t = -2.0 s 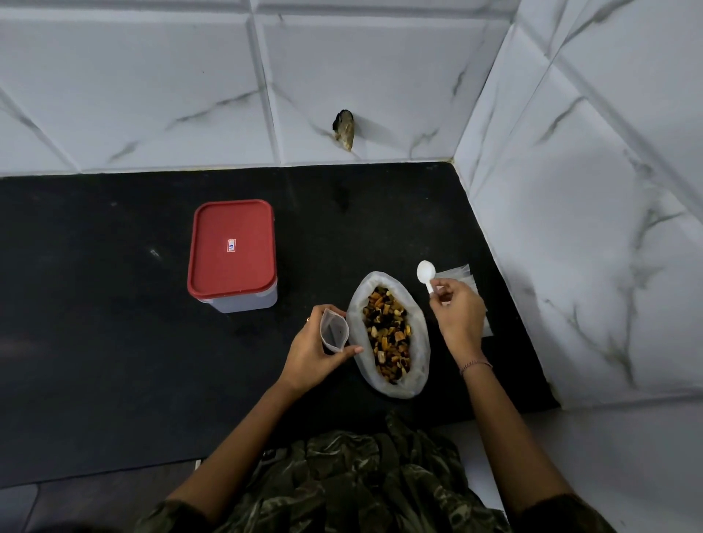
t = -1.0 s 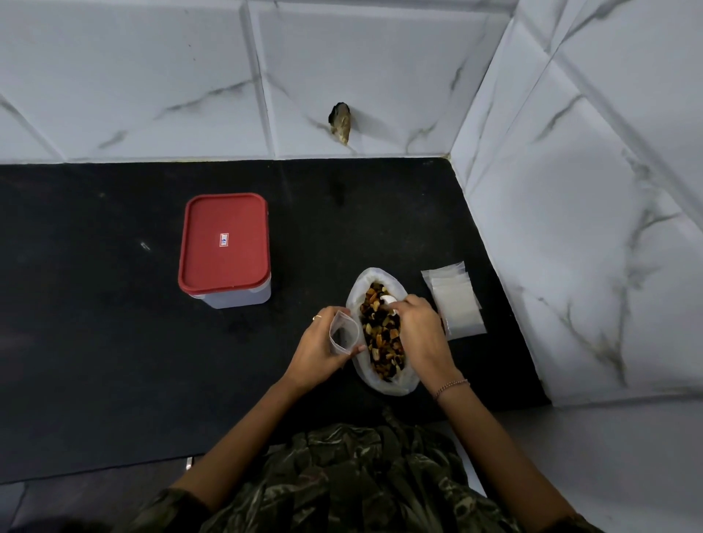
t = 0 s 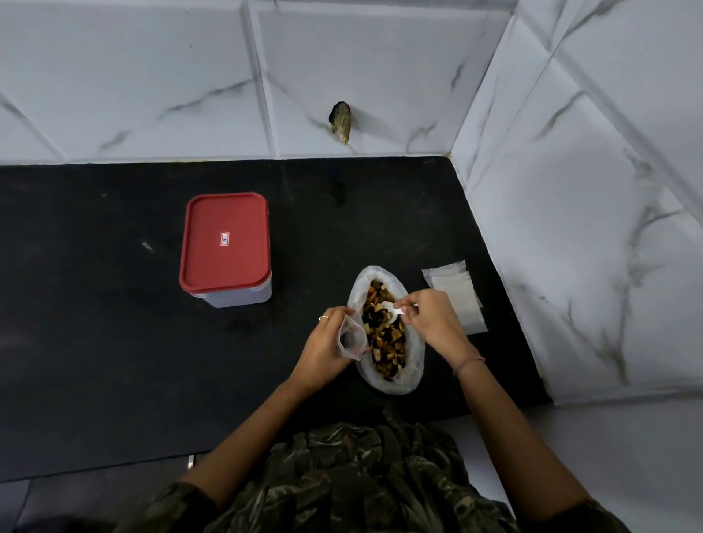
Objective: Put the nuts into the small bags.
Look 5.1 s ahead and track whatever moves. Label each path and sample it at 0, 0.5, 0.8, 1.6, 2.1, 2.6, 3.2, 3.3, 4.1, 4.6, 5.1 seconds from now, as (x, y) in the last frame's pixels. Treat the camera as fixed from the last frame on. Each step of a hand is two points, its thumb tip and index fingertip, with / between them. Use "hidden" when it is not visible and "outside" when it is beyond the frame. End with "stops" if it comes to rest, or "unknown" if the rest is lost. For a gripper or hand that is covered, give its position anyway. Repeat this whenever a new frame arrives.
white plastic measuring spoon: (394, 310) (386, 311) (392, 311) (353, 301) (333, 297) (350, 293) (378, 327) (382, 316) (390, 310) (389, 316) (409, 308)
small clear zip bag: (351, 337) (352, 338) (350, 335) (337, 312) (331, 301) (331, 303) (331, 321) (332, 324) (341, 324) (347, 324) (340, 321)
left hand: (369, 348)/(355, 312) (364, 348)/(354, 315) (367, 346)/(353, 312) (356, 315)/(338, 302) (353, 308)/(339, 285) (358, 305)/(336, 285) (355, 330)/(338, 307) (356, 333)/(338, 310) (356, 334)/(345, 313) (362, 332)/(350, 313) (364, 330)/(343, 308)
right hand: (403, 307)/(395, 302) (396, 309)/(386, 302) (405, 311)/(395, 304) (364, 306)/(359, 293) (347, 320)/(336, 312) (361, 303)/(365, 294) (395, 339)/(392, 349) (398, 329)/(393, 341) (394, 306)/(396, 304) (395, 309)/(399, 307) (419, 300)/(428, 299)

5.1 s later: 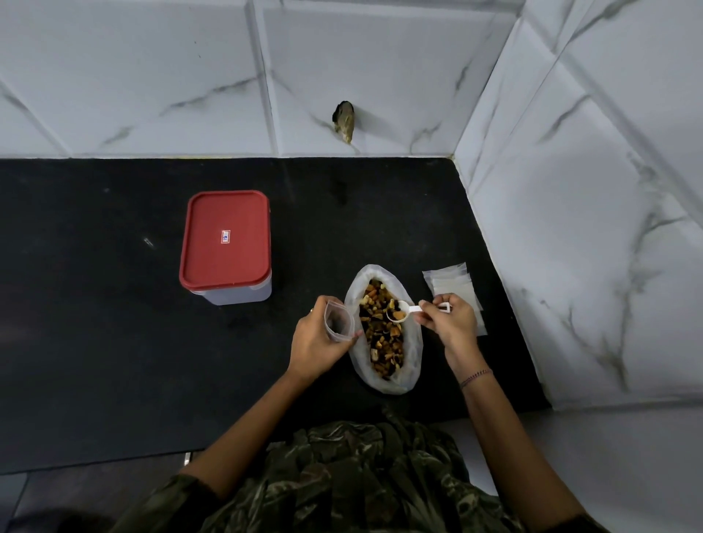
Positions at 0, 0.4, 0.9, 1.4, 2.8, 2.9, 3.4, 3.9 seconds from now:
white plastic measuring spoon: (409, 310) (393, 292) (340, 304) (345, 299) (385, 310) (384, 308) (378, 312) (378, 315)
small clear zip bag: (339, 321) (335, 313) (332, 306) (332, 305) (338, 320) (339, 321) (343, 324) (350, 325)
left hand: (363, 330)/(343, 308) (360, 318)/(342, 296) (358, 311)/(337, 295) (356, 308)/(335, 294) (352, 329)/(338, 311) (353, 331)/(339, 313) (358, 334)/(343, 318) (361, 335)/(348, 320)
right hand: (419, 302)/(428, 301) (408, 286)/(417, 288) (350, 307)/(350, 307) (361, 309)/(364, 313) (395, 311)/(390, 316) (393, 311)/(387, 315) (383, 309)/(378, 313) (384, 311)/(381, 312)

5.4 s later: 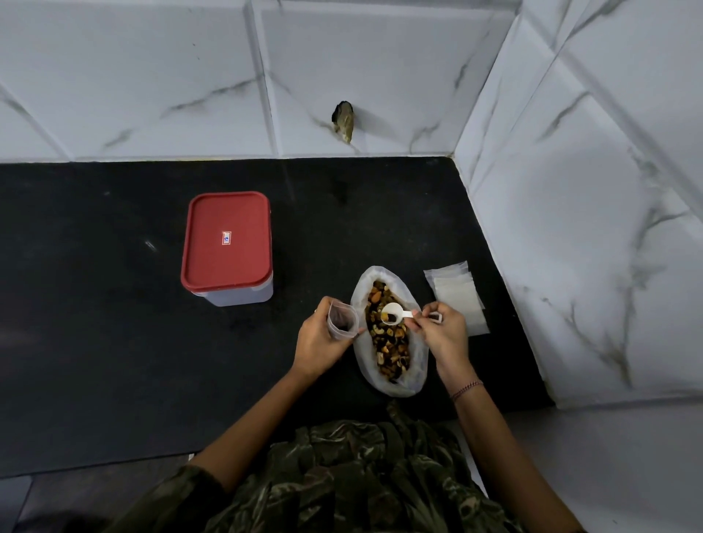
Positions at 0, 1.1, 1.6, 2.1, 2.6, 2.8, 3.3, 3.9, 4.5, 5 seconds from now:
white plastic measuring spoon: (402, 314) (398, 314) (389, 310) (392, 320) (398, 322) (394, 319) (385, 320) (395, 317) (398, 315) (385, 318)
right hand: (410, 314)/(416, 312) (401, 310)/(401, 306) (388, 311)/(382, 312) (395, 318)/(393, 319) (408, 312)/(411, 313) (402, 313)/(403, 315) (392, 315)/(393, 317) (402, 317)/(406, 314) (405, 314)/(404, 311) (390, 317)/(392, 317)

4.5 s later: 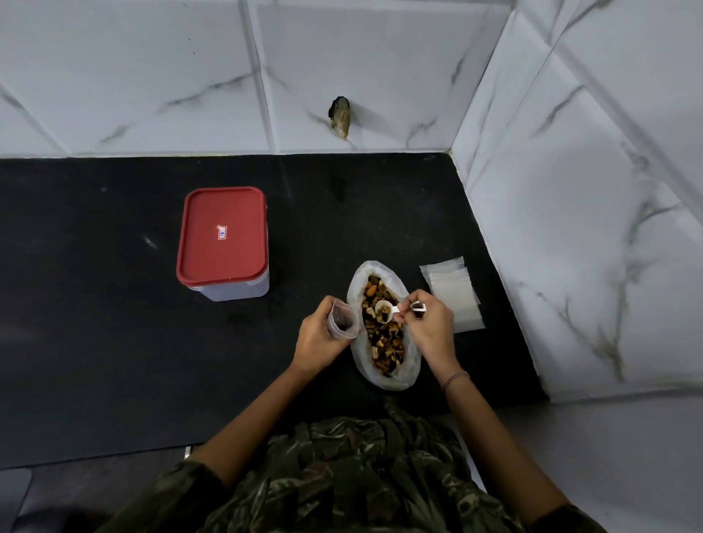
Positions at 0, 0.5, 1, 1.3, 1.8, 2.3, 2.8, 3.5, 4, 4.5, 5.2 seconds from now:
white plastic measuring spoon: (393, 310) (380, 313) (381, 314) (389, 306) (347, 300) (328, 301) (337, 300) (338, 310) (317, 335) (316, 343) (316, 343)
small clear zip bag: (343, 320) (342, 322) (343, 319) (338, 317) (332, 307) (327, 301) (321, 297) (295, 312) (283, 318) (299, 306) (335, 267)
left hand: (363, 328)/(348, 315) (359, 332)/(348, 317) (361, 328)/(350, 313) (361, 325)/(346, 310) (355, 309)/(337, 298) (345, 310)/(331, 290) (348, 300)/(325, 289) (311, 317)/(296, 298) (308, 321)/(288, 303) (318, 308)/(298, 283) (311, 247)/(318, 256)
right hand: (400, 308)/(399, 305) (385, 311)/(386, 312) (386, 313)/(390, 312) (401, 305)/(407, 304) (356, 299)/(359, 301) (345, 322)/(333, 321) (349, 311)/(343, 300) (340, 325)/(342, 329) (323, 346)/(322, 343) (298, 340)/(306, 301) (332, 268)/(337, 254)

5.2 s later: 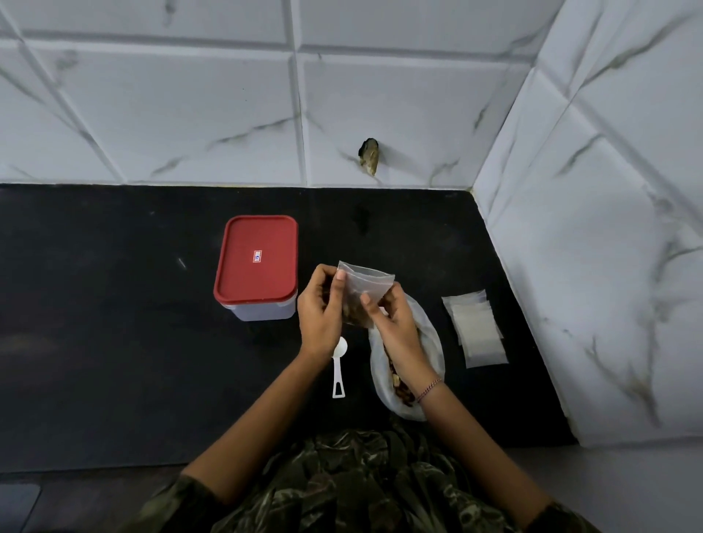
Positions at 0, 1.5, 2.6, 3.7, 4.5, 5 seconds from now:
small clear zip bag: (364, 292) (369, 267) (360, 254) (352, 249) (358, 249) (357, 241)
left hand: (343, 272)/(348, 281) (363, 247)/(361, 247) (341, 231)/(346, 235) (333, 252)/(334, 250) (348, 257)/(342, 250) (356, 257)/(354, 234)
right hand: (361, 293)/(365, 280) (367, 252)/(364, 250) (377, 238)/(364, 247) (360, 251)/(362, 252) (370, 248)/(373, 245) (367, 258)/(362, 238)

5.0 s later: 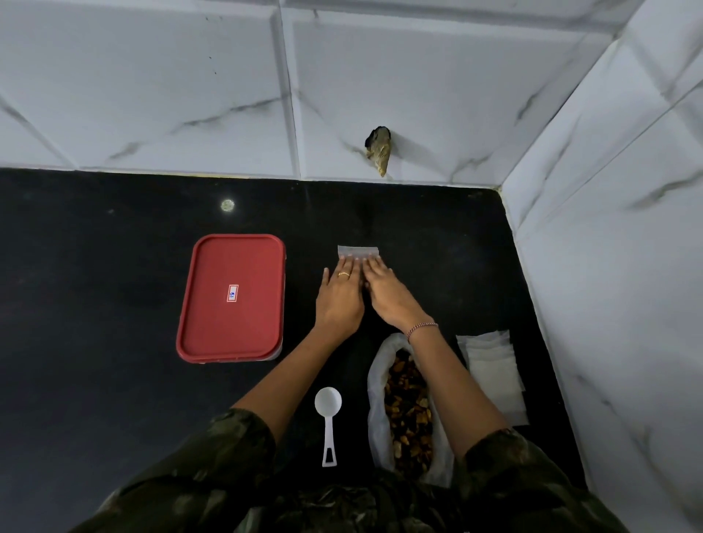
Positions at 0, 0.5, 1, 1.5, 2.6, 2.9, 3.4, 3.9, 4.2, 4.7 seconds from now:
small clear zip bag: hidden hidden hidden (498, 381) (493, 367) (460, 364) (396, 368) (335, 375) (321, 379) (303, 383)
left hand: (357, 281)/(355, 251) (352, 275)/(347, 248) (413, 310)/(406, 279) (495, 405)/(491, 391) (460, 350)/(462, 341) (426, 344)/(431, 334) (379, 343)/(386, 328) (372, 391)/(345, 332) (357, 376)/(342, 343) (340, 385)/(315, 360)
right hand: (370, 282)/(365, 255) (366, 277)/(368, 250) (422, 309)/(418, 281) (513, 385)/(534, 365) (504, 373)/(504, 368) (493, 356)/(498, 352) (414, 375)/(408, 356) (335, 396)/(330, 377) (325, 383)/(319, 362) (337, 369)/(330, 350)

